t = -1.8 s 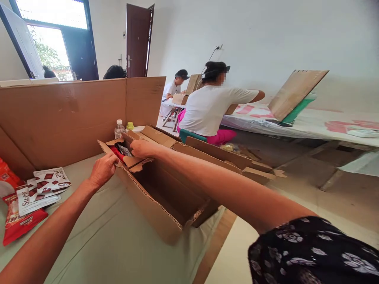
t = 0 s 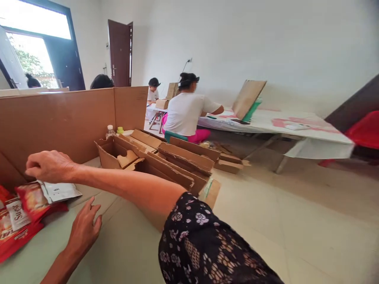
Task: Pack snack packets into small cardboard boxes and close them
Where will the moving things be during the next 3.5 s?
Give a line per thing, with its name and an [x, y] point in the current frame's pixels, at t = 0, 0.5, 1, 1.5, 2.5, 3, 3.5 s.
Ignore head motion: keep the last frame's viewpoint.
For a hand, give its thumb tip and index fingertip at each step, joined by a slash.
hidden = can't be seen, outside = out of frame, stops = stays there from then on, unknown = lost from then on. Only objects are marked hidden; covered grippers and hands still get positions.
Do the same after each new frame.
clear and red seed packet: hidden hidden [178, 168] [162, 166] [110, 178] [4, 265] [4, 265]
small cardboard box: [160, 175] [160, 175] [164, 194] [157, 197] stops
small cardboard box: [178, 167] [187, 168] [182, 171] [175, 173] [181, 170] stops
left hand: [96, 213]/[101, 206] [127, 180]/[131, 179] [160, 171]/[171, 173] [155, 173]/[168, 178] [108, 274]/[119, 270] unknown
right hand: [34, 169]/[37, 173] [175, 158]/[176, 167] [186, 165]/[182, 174] [168, 178]/[169, 172] [118, 161]/[121, 167] [69, 164]/[65, 169] [136, 145]/[136, 142]

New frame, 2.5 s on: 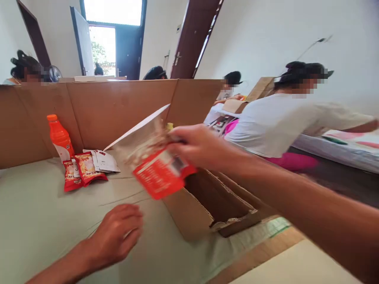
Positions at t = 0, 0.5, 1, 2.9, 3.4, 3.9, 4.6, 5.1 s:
clear and red seed packet: [153, 162] [57, 198] stops
colourful printed snack bag: hidden hidden hidden [193, 106] [77, 152] hidden hidden hidden
small cardboard box: [184, 140] [184, 140] [188, 138] [188, 149] [195, 135] stops
right hand: [171, 147]/[174, 153] [123, 138]/[120, 141] [186, 140]/[187, 137] [202, 97]/[196, 109] [95, 146]/[99, 148] [279, 169]/[267, 167] [247, 171]/[254, 167] [242, 173]/[245, 168]

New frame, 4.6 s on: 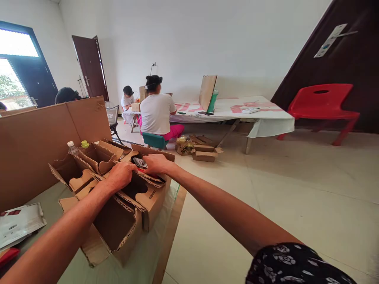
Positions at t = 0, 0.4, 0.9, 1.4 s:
red snack bag: [141, 168] [139, 167] [108, 187] [31, 238]
small cardboard box: [151, 167] [151, 166] [157, 178] hidden
left hand: [138, 175]/[136, 171] [138, 176]/[136, 171] [139, 183]/[137, 177] outside

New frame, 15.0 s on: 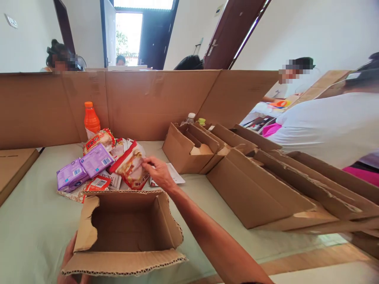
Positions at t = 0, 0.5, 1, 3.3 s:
red snack bag: [130, 166] [133, 171] [139, 181] [140, 248]
white sachet: [126, 147] [126, 147] hidden [139, 163]

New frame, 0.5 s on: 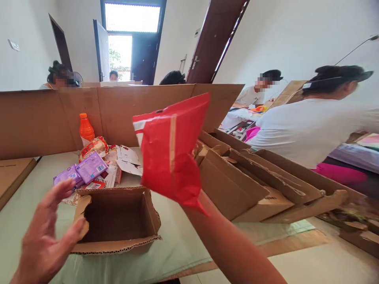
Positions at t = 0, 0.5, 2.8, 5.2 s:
red snack bag: [125, 173] [127, 179] [131, 244] [131, 244]
white sachet: [129, 164] hidden [132, 168] [123, 233]
white sachet with brown squares: [159, 176] [159, 176] [159, 176] [155, 167]
small cardboard box: [117, 221] [117, 221] [120, 229] hidden
left hand: [89, 211]/[71, 177] [111, 202]/[110, 178] [95, 264]/[112, 254] unknown

